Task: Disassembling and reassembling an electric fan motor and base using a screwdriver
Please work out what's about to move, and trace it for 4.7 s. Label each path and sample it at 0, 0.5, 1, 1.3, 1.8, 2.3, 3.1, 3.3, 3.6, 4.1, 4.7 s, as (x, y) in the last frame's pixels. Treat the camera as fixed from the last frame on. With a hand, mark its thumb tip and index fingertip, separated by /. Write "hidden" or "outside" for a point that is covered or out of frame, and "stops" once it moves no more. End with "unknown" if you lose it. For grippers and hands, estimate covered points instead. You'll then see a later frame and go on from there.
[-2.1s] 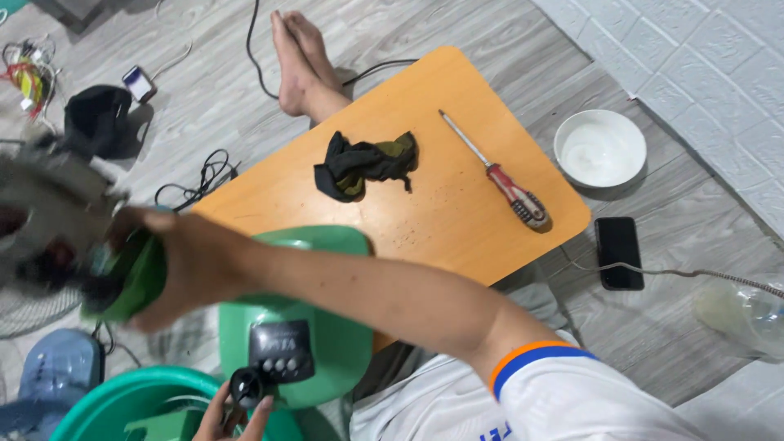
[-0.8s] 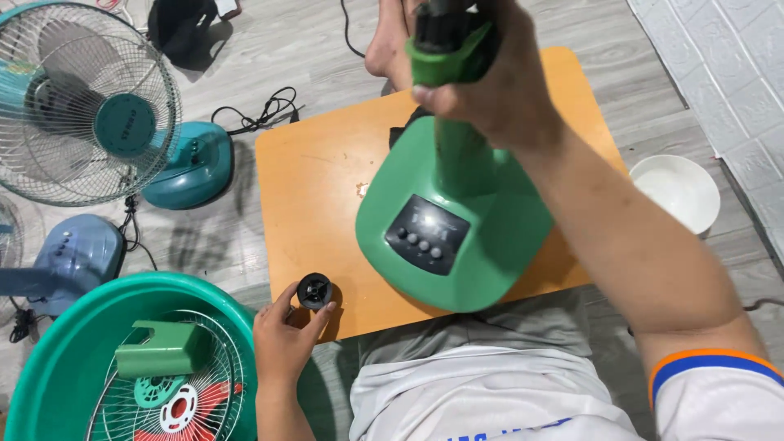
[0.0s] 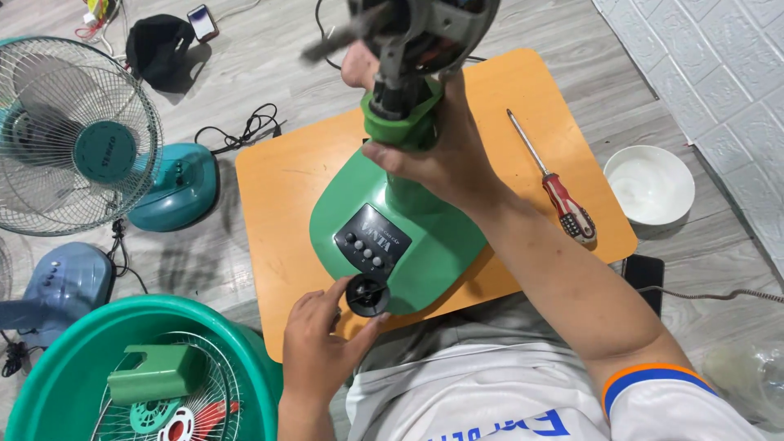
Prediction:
round black fan knob: (368, 294) (390, 291) (400, 293) (399, 293) (394, 294) (398, 295) (436, 277) (458, 269) (452, 268) (450, 285) (454, 316)
screwdriver with flag-pattern handle: (551, 179) (551, 179) (551, 179) (551, 179) (551, 179) (551, 179) (568, 187) (569, 184) (619, 176) (586, 213) (530, 222)
left hand: (381, 318)/(351, 279) (398, 317)/(373, 277) (407, 317)/(384, 278) (407, 317)/(385, 279) (401, 318)/(380, 279) (405, 318)/(381, 279) (442, 298)/(417, 260) (467, 291)/(440, 252) (460, 288)/(436, 248) (454, 300)/(434, 268) (456, 339)/(438, 288)
right hand: (375, 154)/(410, 58) (381, 131)/(388, 89) (365, 164)/(362, 103) (372, 177)/(356, 116) (364, 173)/(406, 67) (365, 192)/(401, 69) (580, 243)/(599, 207) (607, 231)/(620, 204) (692, 223)/(683, 201) (655, 237)/(667, 217) (511, 316)/(510, 301)

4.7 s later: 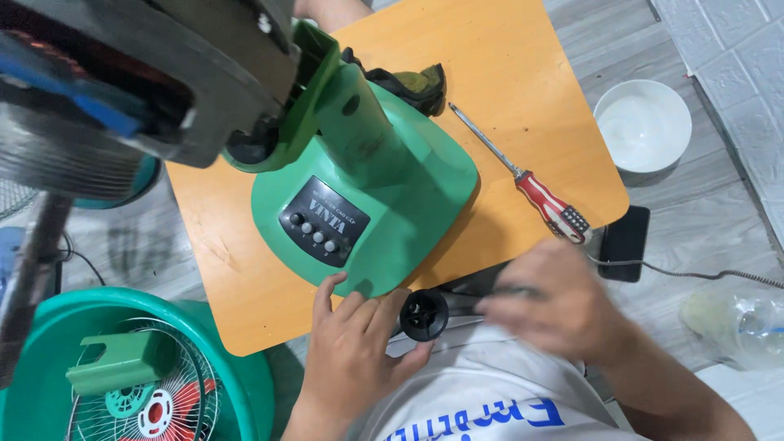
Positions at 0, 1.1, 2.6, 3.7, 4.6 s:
round black fan knob: (424, 315) (420, 305) (417, 384) (425, 385) (417, 350)
left hand: (427, 340)/(406, 285) (427, 329)/(419, 276) (394, 404)/(431, 378) (396, 383)/(454, 373) (398, 365)/(436, 344)
right hand: (488, 309)/(488, 297) (433, 307)/(437, 289) (449, 373)/(434, 363) (450, 393)/(452, 384) (620, 249)/(625, 250)

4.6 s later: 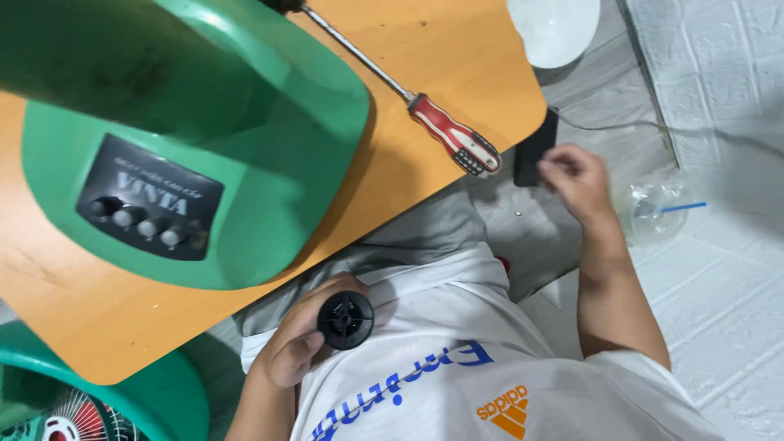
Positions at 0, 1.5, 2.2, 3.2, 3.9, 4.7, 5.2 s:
round black fan knob: (345, 320) (363, 372) (375, 294) (393, 285) (488, 54) (480, 22) (480, 22)
screwdriver with flag-pattern handle: (416, 103) (416, 103) (416, 103) (416, 103) (416, 103) (440, 108) (403, 100)
small metal screws: hidden hidden hidden (346, 269) (271, 285) (188, 304) (353, 277)
left hand: (323, 344)/(369, 306) (345, 404)/(389, 343) (373, 337)/(379, 270) (396, 295)/(378, 250) (356, 292)/(352, 288) (194, 307)/(199, 289) (322, 320)/(288, 297)
right hand: (549, 165)/(553, 165) (541, 205)/(536, 199) (478, 243)/(468, 242) (402, 335)/(384, 255) (476, 96)/(509, 25) (456, 146)/(449, 110) (328, 231)/(318, 260)

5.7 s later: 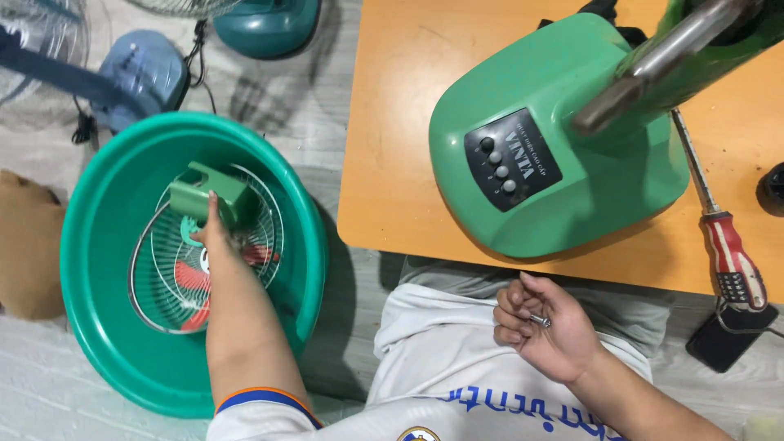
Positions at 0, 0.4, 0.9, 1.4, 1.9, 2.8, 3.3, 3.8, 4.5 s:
green plastic motor cover: (211, 196) (190, 192) (105, 243) (69, 283) (158, 292) (227, 207) stops
teal perforated motor plate: (192, 230) (192, 230) (192, 230) (192, 230) (192, 230) (227, 217) (177, 223) (186, 273) (210, 254)
small metal screws: (539, 320) (537, 320) (542, 311) (547, 312) (547, 309) (544, 306) stops
left hand: (215, 192)/(195, 225) (178, 196)/(192, 196) (67, 296)/(100, 239) (23, 354)/(57, 265) (174, 297)/(110, 314) (260, 238)/(202, 228) (232, 249)/(161, 249) (220, 279)/(170, 279) (314, 306)/(309, 304)
right hand: (529, 278)/(524, 303) (522, 280)/(520, 302) (528, 272)/(532, 294) (534, 269)/(536, 290) (535, 268)/(538, 286) (531, 265)/(535, 284) (532, 266)/(535, 284) (526, 261)/(529, 281) (533, 263)/(545, 294)

